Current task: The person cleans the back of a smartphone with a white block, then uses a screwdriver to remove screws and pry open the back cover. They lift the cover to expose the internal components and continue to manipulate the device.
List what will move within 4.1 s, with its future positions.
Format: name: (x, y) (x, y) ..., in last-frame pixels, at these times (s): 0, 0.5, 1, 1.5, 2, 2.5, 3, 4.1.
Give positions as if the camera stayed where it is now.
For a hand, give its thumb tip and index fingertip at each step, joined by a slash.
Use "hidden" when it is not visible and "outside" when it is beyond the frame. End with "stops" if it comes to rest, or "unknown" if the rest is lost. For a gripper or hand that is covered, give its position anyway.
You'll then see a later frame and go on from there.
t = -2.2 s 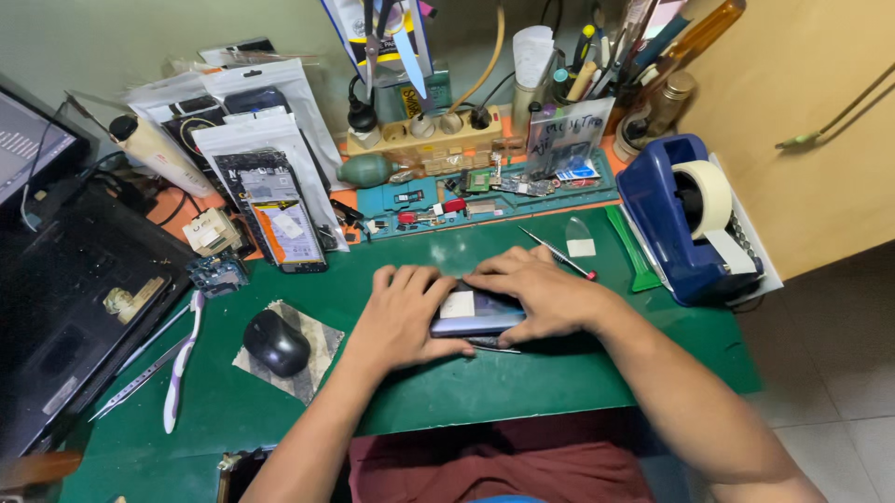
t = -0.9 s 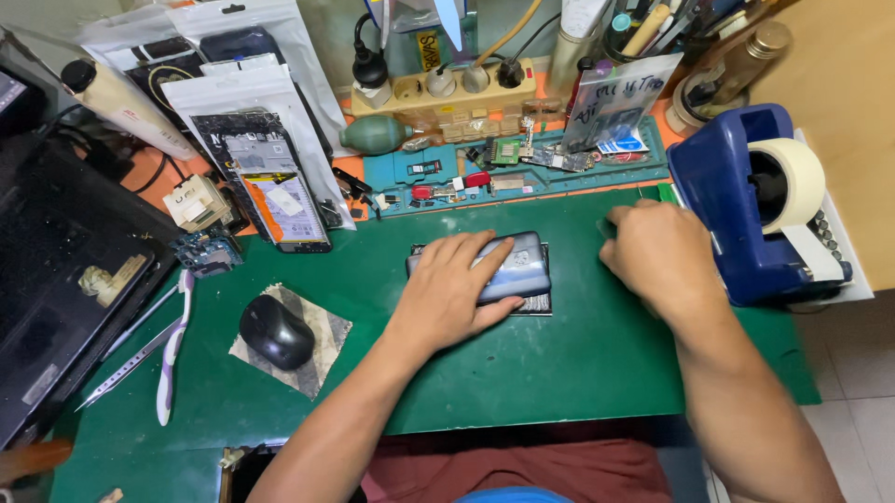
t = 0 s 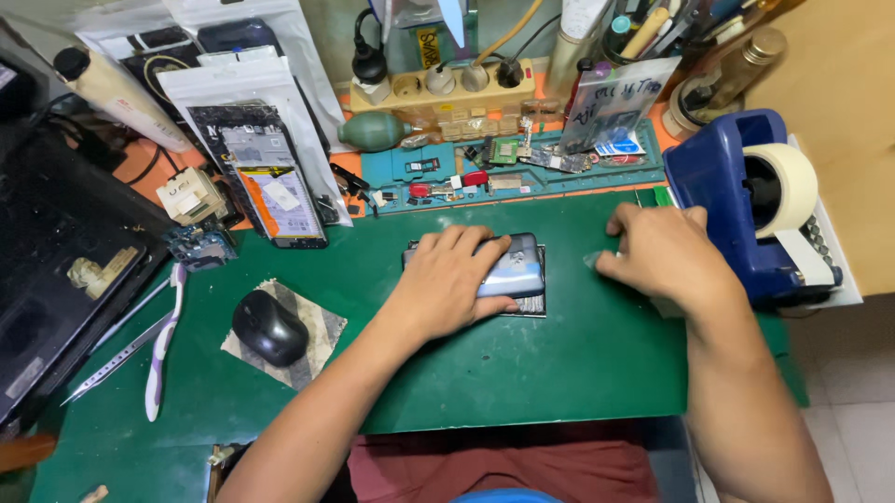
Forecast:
blue smartphone: (473, 270) (467, 262) (461, 259) (463, 257) (470, 256) (474, 243) stops
thin clear plastic pry card with white patch: hidden hidden (566, 229) (592, 205) (569, 224) stops
left hand: (514, 305)/(508, 244) (509, 302)/(499, 235) (506, 293)/(490, 228) (500, 292)/(497, 229) (504, 285)/(495, 226) (509, 267)/(490, 206) stops
right hand: (601, 258)/(617, 237) (597, 282)/(598, 275) (552, 225)/(543, 219) (561, 215)/(568, 190) (542, 241)/(549, 211) (549, 228)/(561, 230) (548, 233)/(560, 231) (541, 238)/(554, 224)

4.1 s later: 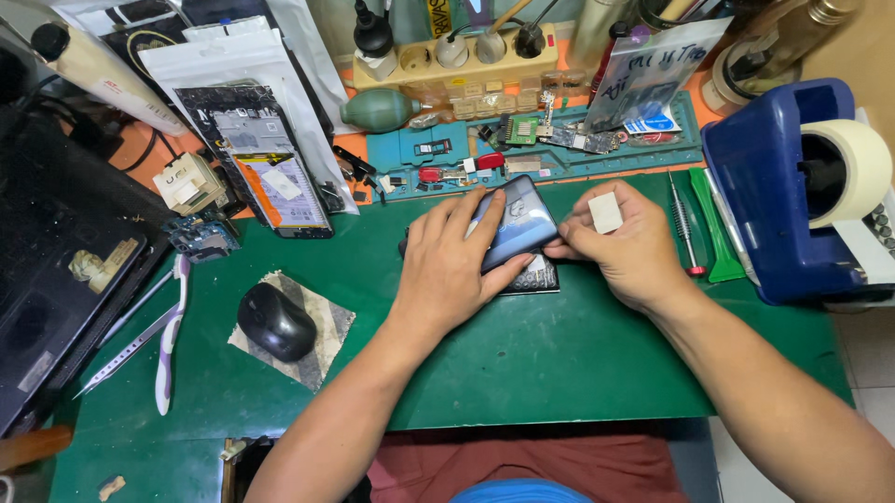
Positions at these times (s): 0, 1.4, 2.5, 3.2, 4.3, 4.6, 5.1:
blue smartphone: (484, 232) (499, 254) (491, 262) (484, 265) (491, 273) (496, 281) (499, 289)
thin clear plastic pry card with white patch: (603, 214) (604, 208) (590, 204) (567, 213) (533, 223) (530, 224) (524, 213)
left hand: (524, 258)/(502, 195) (537, 287)/(530, 218) (529, 306)/(531, 237) (518, 315)/(510, 241) (460, 303)/(461, 249) (464, 304)/(467, 252) (464, 304)/(477, 256)
right hand: (562, 228)/(577, 214) (564, 216)/(578, 204) (557, 224)/(561, 216) (539, 226)/(535, 219) (522, 242)/(520, 235) (516, 243)/(519, 236) (506, 227)/(513, 225)

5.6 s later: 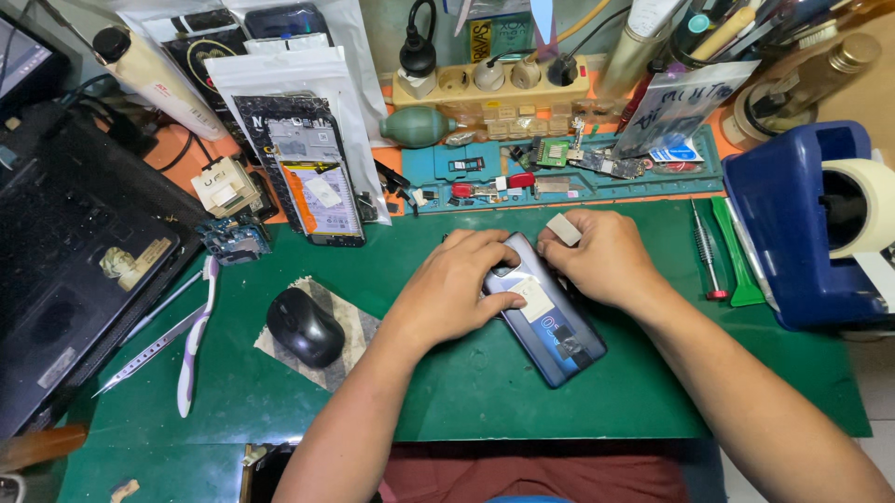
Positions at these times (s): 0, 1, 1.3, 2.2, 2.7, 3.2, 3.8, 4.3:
blue smartphone: (537, 305) (549, 307) (548, 312) (540, 308) (514, 285) (516, 273) stops
thin clear plastic pry card with white patch: (562, 231) (561, 232) (557, 231) (572, 229) (612, 230) (630, 224) (654, 217) (619, 224)
left hand: (517, 302)/(515, 265) (579, 347)/(554, 283) (525, 352)/(551, 289) (524, 361)/(535, 278) (520, 329)/(517, 273) (530, 317)/(515, 264) (542, 320)/(536, 261) (541, 322)/(544, 262)
right hand: (545, 250)/(546, 244) (544, 247)/(548, 244) (538, 243)/(544, 242) (549, 243)/(550, 236) (580, 238)/(578, 226) (587, 323)/(589, 319) (611, 228)/(613, 221) (594, 238)/(592, 231)

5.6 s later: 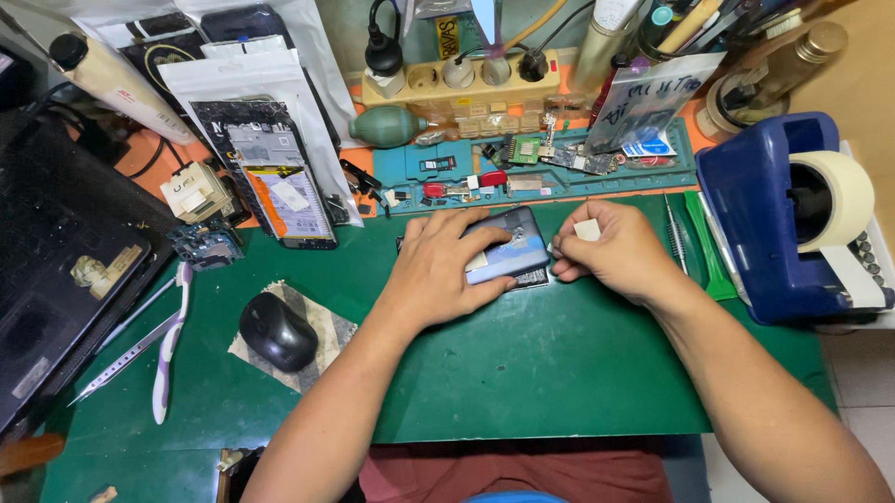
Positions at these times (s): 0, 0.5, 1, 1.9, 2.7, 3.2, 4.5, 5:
blue smartphone: (477, 254) (476, 253) (476, 254) (486, 285) (489, 271) (493, 270) (504, 285) (497, 274)
thin clear plastic pry card with white patch: (585, 232) (580, 241) (578, 289) (566, 273) (594, 221) (595, 214) (590, 221) (572, 238)
left hand: (508, 286)/(506, 239) (508, 286)/(506, 240) (507, 284)/(507, 240) (503, 263)/(494, 199) (512, 247)/(486, 182) (510, 242)/(490, 180) (522, 251)/(494, 190) (506, 239)/(473, 184)
right hand: (559, 246)/(559, 239) (555, 259)/(555, 250) (553, 273)/(551, 258) (543, 242)/(546, 227) (558, 221)/(565, 200) (565, 209)/(566, 197) (552, 222)/(557, 211) (535, 246)/(538, 232)

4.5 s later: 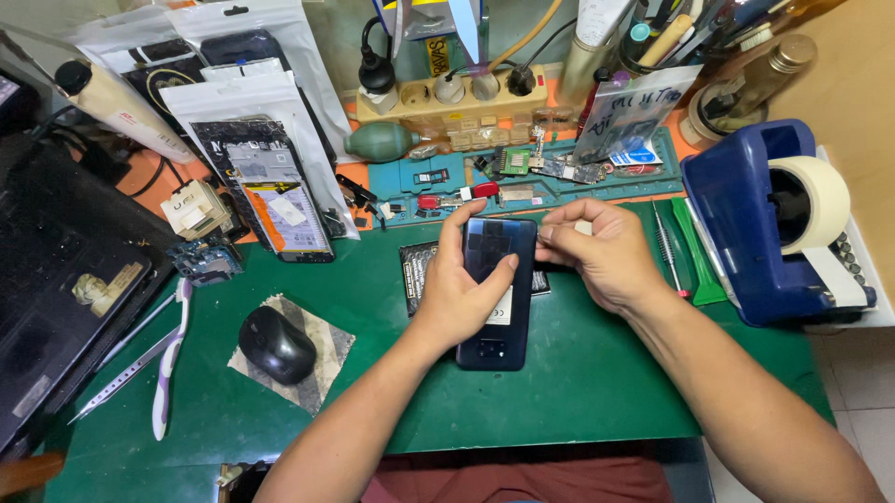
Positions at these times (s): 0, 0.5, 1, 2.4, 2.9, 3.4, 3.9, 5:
blue smartphone: (496, 293) (489, 283) (487, 280) (477, 272) (465, 263) (463, 258) (455, 251) (450, 248)
thin clear plastic pry card with white patch: (579, 229) (562, 246) (559, 248) (550, 260) (543, 265) (541, 265) (540, 269) (545, 262)
left hand: (512, 260)/(484, 201) (497, 249)/(463, 196) (495, 245)/(458, 196) (479, 233)/(441, 188) (463, 223)/(419, 180) (459, 220)/(442, 213) (449, 210)/(430, 206) (435, 207)/(420, 209)
right hand: (542, 231)/(546, 220) (526, 255)/(528, 241) (525, 256)/(526, 243) (516, 273)/(515, 262) (510, 281)/(509, 267) stops

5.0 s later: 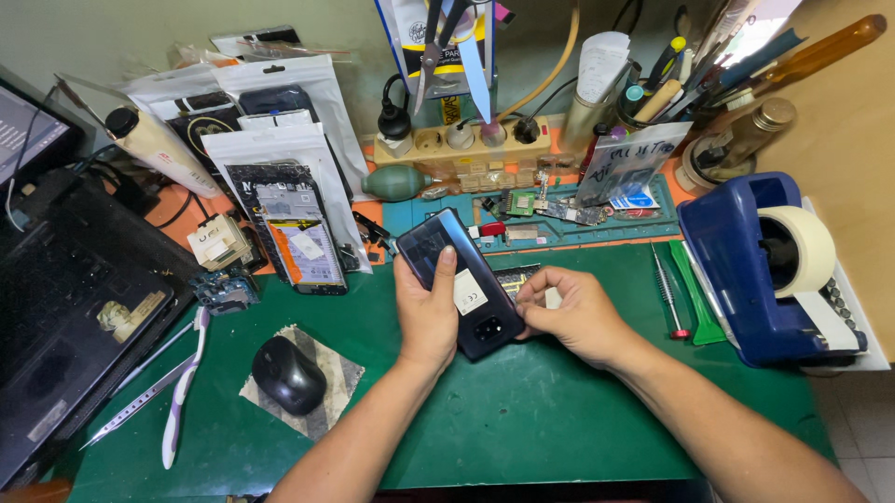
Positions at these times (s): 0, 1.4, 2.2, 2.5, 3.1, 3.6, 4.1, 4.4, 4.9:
blue smartphone: (460, 284) (459, 278) (494, 260) (495, 300) (479, 305) (481, 301) (479, 299) stops
thin clear plastic pry card with white patch: (550, 298) (571, 279) (609, 252) (599, 260) (574, 267) (578, 268) (576, 273) (575, 276) (576, 281)
left hand: (446, 245)/(433, 246) (437, 247)/(419, 247) (438, 251)/(437, 250) (481, 308)/(462, 256) (514, 354)/(507, 268) (518, 343)/(507, 267) (517, 339)/(503, 262) (518, 337)/(498, 262) (521, 331)/(495, 255)
right hand: (516, 312)/(517, 300) (535, 290)/(538, 277) (571, 251)/(579, 240) (565, 266)/(570, 253) (539, 275)/(544, 263) (545, 278)/(547, 269) (551, 289)/(547, 279) (549, 291)/(546, 282) (546, 298)/(544, 288)

